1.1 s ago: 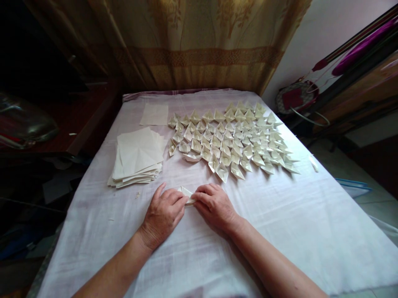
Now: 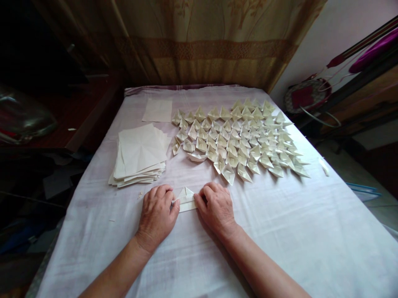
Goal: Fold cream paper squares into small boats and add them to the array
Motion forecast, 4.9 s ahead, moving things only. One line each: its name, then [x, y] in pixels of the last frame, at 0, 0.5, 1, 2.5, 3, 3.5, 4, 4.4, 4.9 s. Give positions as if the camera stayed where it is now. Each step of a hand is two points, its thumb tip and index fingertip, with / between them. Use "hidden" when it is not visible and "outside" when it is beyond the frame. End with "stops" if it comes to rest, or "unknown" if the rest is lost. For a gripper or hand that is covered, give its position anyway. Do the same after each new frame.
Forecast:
cream paper folded into a partial boat: [187, 199] [187, 199] [185, 197] [193, 190] [192, 191] [190, 198] [192, 195] stops
left hand: [176, 199]/[175, 202] [174, 198]/[177, 197] [177, 199]/[179, 199] [189, 194]/[188, 193] [192, 192]/[192, 185] [181, 204]/[184, 205] [182, 200]/[181, 202] [183, 195]/[179, 198] [183, 194]/[178, 197]
right hand: [198, 192]/[200, 200] [198, 192]/[198, 194] [189, 194]/[195, 193] [201, 195]/[203, 181] [201, 193]/[196, 195] [199, 203]/[196, 204] [204, 201]/[202, 203] [204, 196]/[206, 202] [204, 196]/[206, 202]

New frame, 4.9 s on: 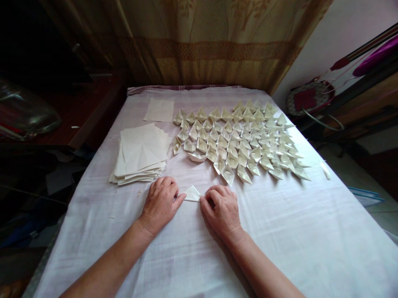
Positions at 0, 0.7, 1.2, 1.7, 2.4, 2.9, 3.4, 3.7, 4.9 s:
cream paper folded into a partial boat: [193, 195] [190, 193] [192, 195] [191, 194] [193, 194] [194, 198] [193, 201] [192, 198] [192, 203]
left hand: [182, 194]/[177, 197] [187, 197]/[182, 196] [179, 196]/[179, 196] [172, 195]/[175, 196] [189, 196]/[188, 189] [192, 199]/[187, 199] [186, 202]/[186, 201] [178, 199]/[178, 199] [179, 204]/[179, 206]
right hand: [203, 196]/[205, 202] [196, 196]/[198, 199] [207, 200]/[202, 199] [207, 199]/[204, 199] [208, 199]/[204, 199] [204, 201]/[203, 203] stops

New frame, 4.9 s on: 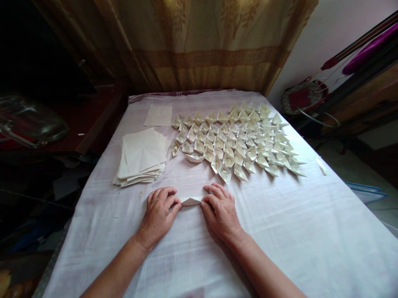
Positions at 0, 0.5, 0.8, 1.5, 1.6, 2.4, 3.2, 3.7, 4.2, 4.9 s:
left hand: [179, 203]/[179, 205] [180, 200]/[180, 202] [179, 200]/[180, 202] [179, 200]/[179, 200] [179, 200]/[179, 200] [180, 202]/[181, 202] [179, 199]/[186, 199] [181, 205]/[188, 200] [193, 205]/[195, 202] [187, 218]/[190, 203]
right hand: [203, 201]/[201, 204] [203, 200]/[202, 202] [203, 201]/[203, 200] [203, 201]/[202, 205] [203, 201]/[202, 203] [204, 203]/[201, 199] [200, 199]/[198, 195] [207, 204]/[201, 200] [203, 208]/[196, 202] [203, 205]/[198, 199]

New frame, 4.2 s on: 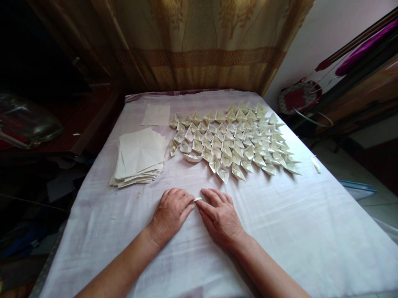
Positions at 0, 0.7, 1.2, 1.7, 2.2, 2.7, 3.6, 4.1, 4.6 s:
cream paper folded into a partial boat: [194, 201] [189, 205] [187, 203] [185, 189] stops
left hand: [192, 205]/[193, 202] [186, 218]/[189, 203] [180, 208]/[183, 203] [177, 194]/[177, 186] [175, 187]/[173, 185] [177, 191]/[176, 195] [176, 190]/[173, 185] [178, 189]/[174, 186] [179, 190]/[178, 192]
right hand: [202, 207]/[195, 202] [201, 205]/[196, 199] [197, 203]/[194, 200] [199, 191]/[197, 196] [198, 191]/[196, 196] [201, 189]/[197, 193] stops

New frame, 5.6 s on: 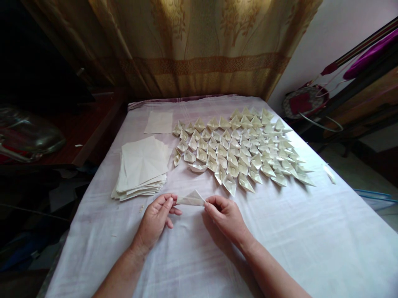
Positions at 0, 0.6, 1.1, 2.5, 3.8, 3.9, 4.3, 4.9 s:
cream paper folded into a partial boat: [192, 199] [190, 202] [190, 206] [189, 209] [190, 203] [190, 202] [188, 205] [190, 207]
left hand: [177, 198]/[177, 198] [183, 206]/[182, 208] [182, 212]/[184, 210] [178, 206]/[181, 204] [179, 207]/[181, 205] [179, 208]/[182, 204] [180, 209]/[183, 201] [183, 208]/[181, 216]
right hand: [206, 203]/[204, 211] [206, 203]/[203, 209] [205, 205]/[201, 212] [204, 207]/[199, 208] [203, 207]/[198, 208] [203, 207]/[198, 208] [200, 206]/[196, 209] [200, 208]/[192, 204]

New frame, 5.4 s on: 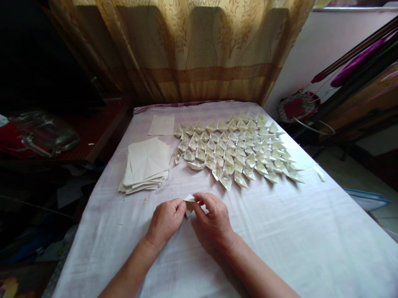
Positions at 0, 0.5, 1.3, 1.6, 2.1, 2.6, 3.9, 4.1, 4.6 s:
cream paper folded into a partial boat: [190, 202] [187, 199] [187, 200] [188, 201] [187, 204] [187, 207] [183, 212] [184, 206] [182, 203]
left hand: [183, 202]/[185, 215] [186, 201]/[186, 212] [189, 206]/[190, 204] [189, 207]/[191, 205] [188, 203]/[189, 209] [187, 202]/[189, 215] [185, 200]/[182, 204] [189, 205]/[187, 203] [187, 203]/[185, 199]
right hand: [196, 201]/[190, 199] [192, 206]/[185, 207] [196, 198]/[191, 202] [193, 200]/[192, 206] [192, 201]/[194, 208] [192, 202]/[194, 210] [190, 206]/[187, 213] [191, 202]/[189, 207] [189, 203]/[186, 200]

